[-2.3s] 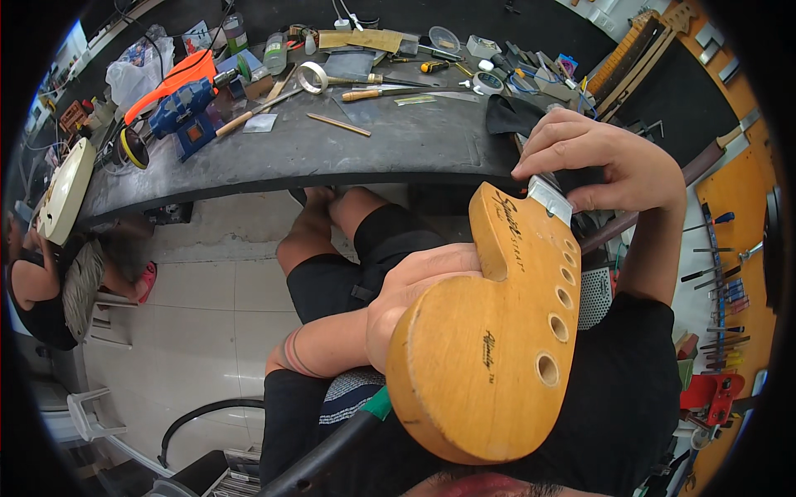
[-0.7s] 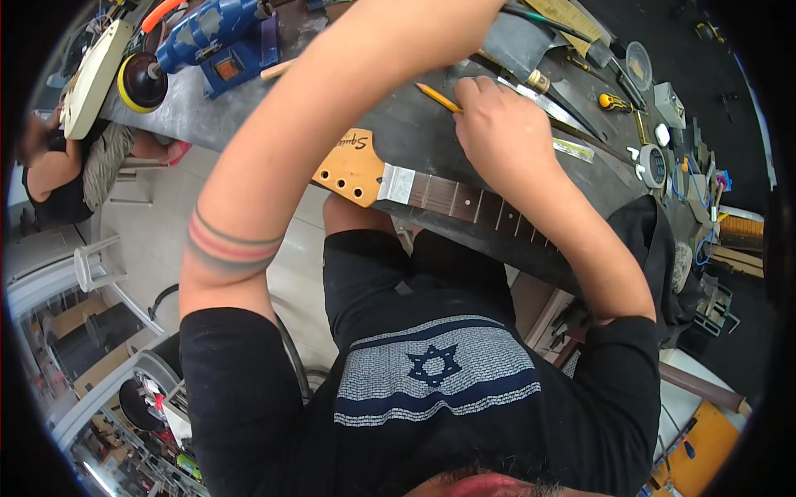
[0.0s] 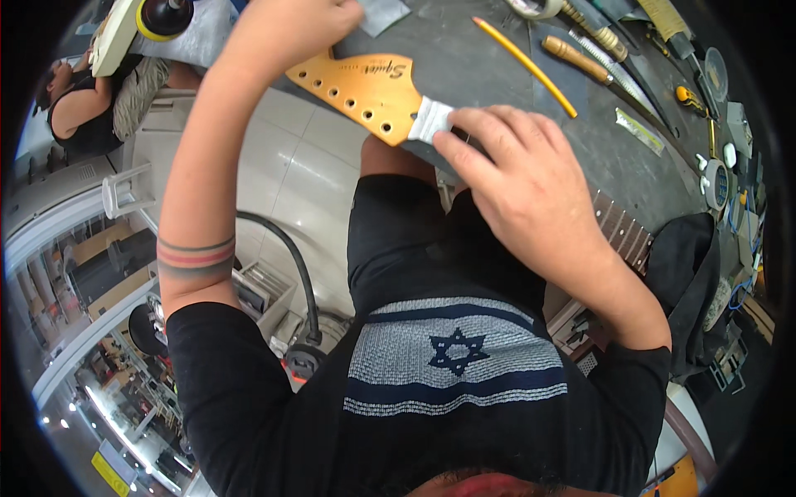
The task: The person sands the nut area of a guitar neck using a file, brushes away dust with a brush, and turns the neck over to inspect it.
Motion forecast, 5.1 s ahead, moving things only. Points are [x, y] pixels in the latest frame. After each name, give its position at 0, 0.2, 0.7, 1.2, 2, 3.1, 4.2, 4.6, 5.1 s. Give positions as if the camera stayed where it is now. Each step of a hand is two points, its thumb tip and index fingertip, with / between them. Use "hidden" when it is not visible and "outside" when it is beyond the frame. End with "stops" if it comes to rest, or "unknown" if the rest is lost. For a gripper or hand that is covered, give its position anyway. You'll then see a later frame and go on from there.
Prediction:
Squier guitar neck with maple headstock: [433, 121] [437, 116] [432, 97] [443, 96] [441, 93] [446, 86] [447, 84] [444, 90] [435, 92]
gray metal file with wooden handle: [363, 71] [359, 100] [351, 166] [388, 174] [418, 127] [430, 83] [431, 85] [426, 105] [394, 87]
left hand: outside [287, 51]/[295, 34] [341, 216]/[334, 172] [362, 230]/[365, 187] [391, 174]/[407, 138] [399, 140]/[416, 110] [410, 136]/[422, 104] [405, 155]/[418, 121] [385, 135]/[389, 103]
right hand: [473, 173]/[456, 137] [486, 169]/[449, 131] [481, 143]/[434, 111] [482, 148]/[431, 117] [480, 148]/[431, 114] [466, 146]/[424, 114] [472, 147]/[426, 115] [473, 146]/[427, 116] [481, 144]/[428, 115]

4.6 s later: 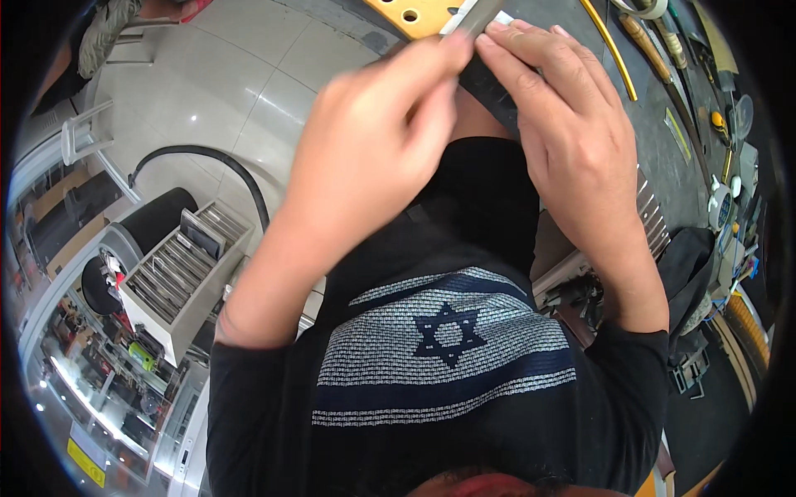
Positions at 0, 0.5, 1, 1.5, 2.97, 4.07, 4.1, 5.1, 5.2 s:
gray metal file with wooden handle: [468, 31] outside [418, 103] [466, 26] [479, 8] hidden hidden [464, 38] [422, 94]
left hand: [434, 83]/[460, 45] [419, 51]/[429, 14] [386, 167]/[411, 123] [429, 84]/[454, 43] [424, 82]/[452, 48] [456, 47]/[468, 18] [462, 39]/[469, 9] [424, 98]/[447, 61] [388, 156]/[414, 118]

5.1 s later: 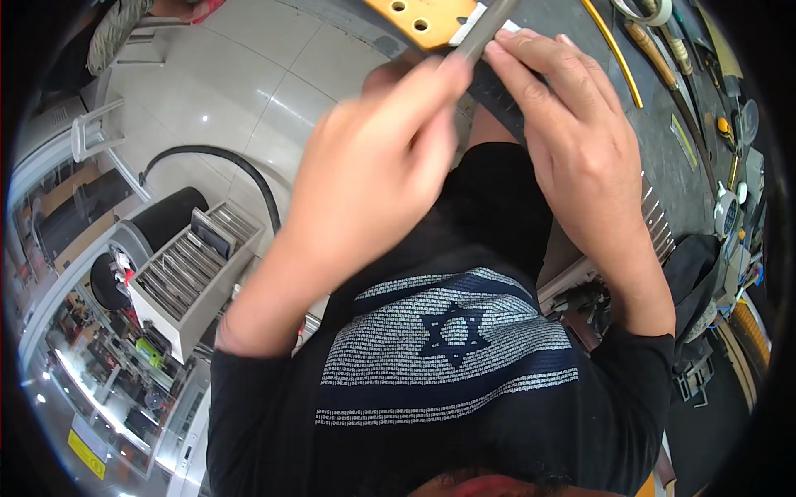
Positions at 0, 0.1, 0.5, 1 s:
gray metal file with wooden handle: [473, 47] [432, 103] [439, 84] [493, 13]
left hand: [434, 107]/[456, 70] [398, 164]/[424, 126] [399, 152]/[425, 109] [449, 82]/[469, 49]

